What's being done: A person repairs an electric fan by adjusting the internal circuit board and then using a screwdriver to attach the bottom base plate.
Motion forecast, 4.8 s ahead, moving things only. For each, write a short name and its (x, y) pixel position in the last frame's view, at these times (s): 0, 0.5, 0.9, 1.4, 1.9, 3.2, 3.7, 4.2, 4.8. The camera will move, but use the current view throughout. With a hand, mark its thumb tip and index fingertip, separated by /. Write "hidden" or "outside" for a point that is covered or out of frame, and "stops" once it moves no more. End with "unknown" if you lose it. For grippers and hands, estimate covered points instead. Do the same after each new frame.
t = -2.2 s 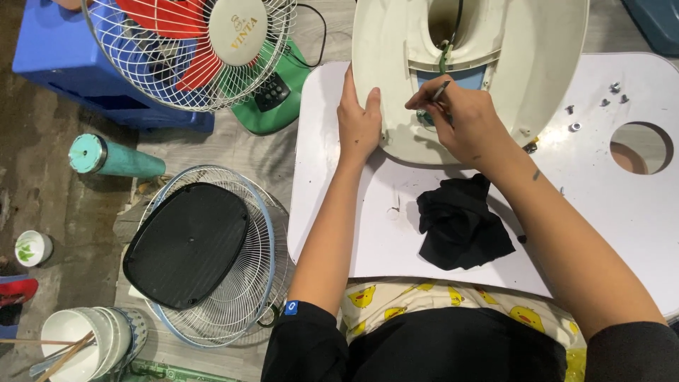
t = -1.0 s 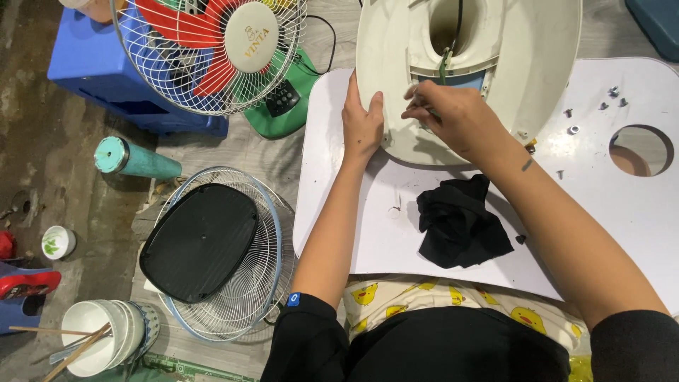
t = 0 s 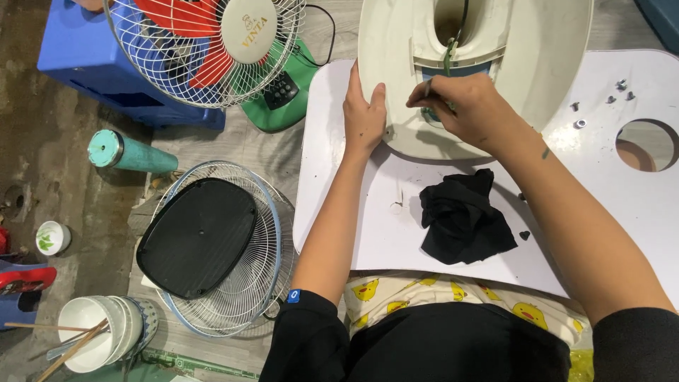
metal screwdriver shaft: (428, 90) (429, 94) (429, 88) (427, 93) (431, 89) (426, 88) (505, 33) (585, 133) (583, 175)
cream plastic fan base housing: (472, 60) (473, 61) (473, 61) (472, 60) (475, 57) (470, 58) (455, 52) (454, 61) (454, 61)
small green circuit board: (432, 114) (432, 114) (432, 114) (432, 114) (432, 114) (447, 107) (451, 98) (454, 103) (450, 108)
left hand: (378, 86)/(364, 57) (378, 86)/(366, 57) (377, 85)/(366, 57) (377, 85)/(363, 55) (413, 106)/(427, 76) (422, 106)/(420, 113) (432, 114)/(431, 93) (424, 118)/(426, 103) (418, 109)/(416, 95)
right hand: (423, 100)/(417, 102) (430, 106)/(407, 101) (422, 97)/(417, 102) (425, 104)/(411, 100) (428, 97)/(428, 98) (434, 85)/(419, 96) (509, 20)/(494, 17) (573, 136)/(566, 119) (570, 170)/(576, 158)

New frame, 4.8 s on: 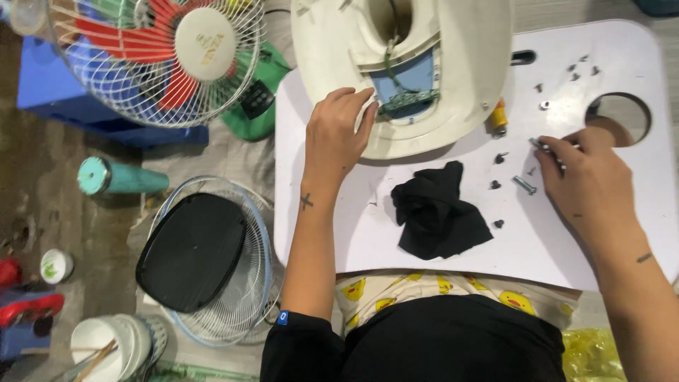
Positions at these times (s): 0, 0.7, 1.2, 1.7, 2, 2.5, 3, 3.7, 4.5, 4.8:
black plastic base plate: (191, 251) (189, 253) (148, 261) (154, 239) (294, 207) (346, 204) (315, 181) (275, 183) (298, 167) (285, 164)
black cloth: (438, 212) (438, 212) (438, 212) (438, 212) (438, 212) (451, 207) (464, 201) (492, 196) (451, 209) (429, 227)
metal screwdriver shaft: (554, 157) (542, 146) (543, 153) (551, 179) (554, 211) stops
left hand: (375, 110)/(371, 96) (171, 294)/(136, 307) (118, 316)/(70, 328) (79, 322)/(33, 329) (185, 265)/(154, 245) (224, 243)/(202, 216) (232, 278)/(228, 220) (233, 299)/(210, 245) (297, 287)/(273, 302) (264, 294)/(222, 247)
right hand: (540, 153)/(546, 140) (545, 138)/(543, 133) (544, 150)/(543, 139) (557, 155)/(558, 140) (461, 241)/(468, 205) (449, 266)/(470, 234) (433, 243)/(440, 200) (478, 230)/(477, 220) (390, 257)/(388, 246) (405, 254)/(393, 241)

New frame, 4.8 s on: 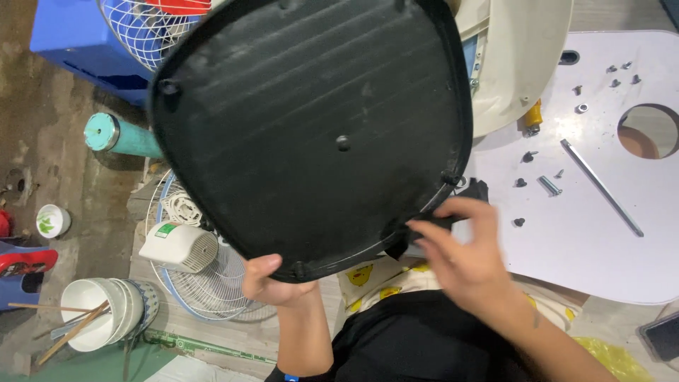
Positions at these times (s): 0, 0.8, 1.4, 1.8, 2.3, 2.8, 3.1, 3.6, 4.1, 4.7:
black plastic base plate: (316, 129) (336, 123) (413, 111) (444, 114) (481, 124) (489, 137) (507, 167) (494, 187) (416, 161) (413, 161)
black cloth: (446, 215) (626, 272) (466, 229) (421, 251) (390, 242) (384, 238) (416, 223) (444, 187) (500, 177) (501, 162)
left hand: (279, 260)/(243, 207) (287, 249)/(277, 225) (342, 250)/(336, 192) (354, 233)/(355, 181) (351, 202)/(386, 179) (350, 194)/(380, 172) (382, 219)/(391, 176) (376, 235)/(381, 192) (327, 239)/(321, 191) (331, 251)/(313, 200)
right hand: (426, 235)/(417, 220) (650, 275)/(664, 250) (428, 255)/(432, 251) (417, 260)/(414, 254) (408, 246)/(400, 237) (410, 257)/(388, 232) (401, 223)/(404, 163) (443, 174)/(453, 123) (544, 162)/(539, 120) (536, 159)/(543, 116)

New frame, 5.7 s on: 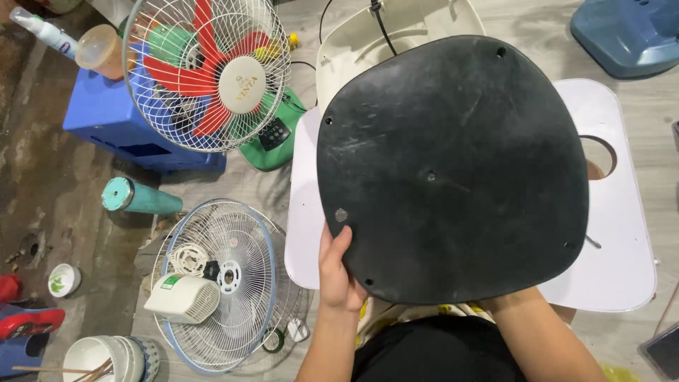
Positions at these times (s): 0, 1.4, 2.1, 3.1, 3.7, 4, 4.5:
black plastic base plate: (451, 172) (361, 159) (184, 165) (437, 182) (437, 127) (434, 90) (407, 84)
black cloth: hidden (368, 202) (348, 240) hidden (361, 250) stops
left hand: (344, 232)/(341, 201) (326, 256)/(305, 215) (170, 305)/(181, 243) (260, 185)/(278, 185) (344, 168)/(335, 155) (332, 131)/(327, 113) (321, 118)/(312, 100)
right hand: (562, 177)/(573, 136) (348, 247)/(328, 220) (361, 268)/(345, 241) (559, 152)/(536, 134) (515, 140)/(520, 104) (509, 84)/(528, 33) (468, 63)/(476, 20)

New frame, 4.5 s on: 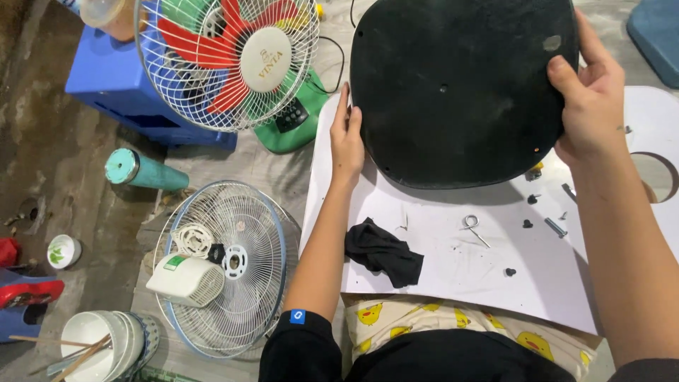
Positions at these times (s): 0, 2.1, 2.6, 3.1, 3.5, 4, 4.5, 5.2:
black plastic base plate: (462, 76) (456, 97) (461, 97) (463, 94) (464, 95) (457, 96) (454, 98) (465, 91)
left hand: (354, 106)/(344, 84) (347, 114)/(352, 87) (364, 117)/(354, 86) (359, 113)/(353, 82) (358, 114)/(350, 84) (359, 115)/(350, 86) (361, 115)/(347, 85) (365, 56)/(367, 38)

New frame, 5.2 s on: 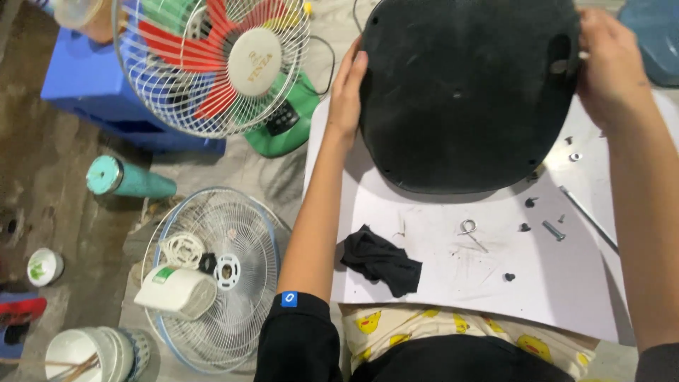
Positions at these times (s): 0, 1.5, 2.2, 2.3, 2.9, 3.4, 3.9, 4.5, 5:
metal screwdriver shaft: (589, 219) (589, 219) (589, 219) (595, 212) (581, 239) (490, 268) (477, 273) (506, 260) (524, 265)
yellow and red screwdriver handle: hidden (535, 166) (535, 166) (535, 166) (535, 166) (535, 166) (539, 144) (611, 207) (584, 225)
left hand: (362, 55)/(363, 36) (372, 24)/(365, 9) (380, 99)/(356, 64) (400, 115)/(393, 90) (536, 262)/(528, 227) (480, 239)/(494, 244) (466, 242)/(483, 245) (502, 258)/(509, 237) (514, 269)/(520, 247)
right hand: (580, 22)/(562, 16) outside (595, 181)/(598, 161) (593, 221)/(598, 205) (582, 264)/(574, 245) (534, 167)/(551, 128) (514, 163)/(526, 153) (575, 217)/(620, 219) (549, 243)/(619, 220)

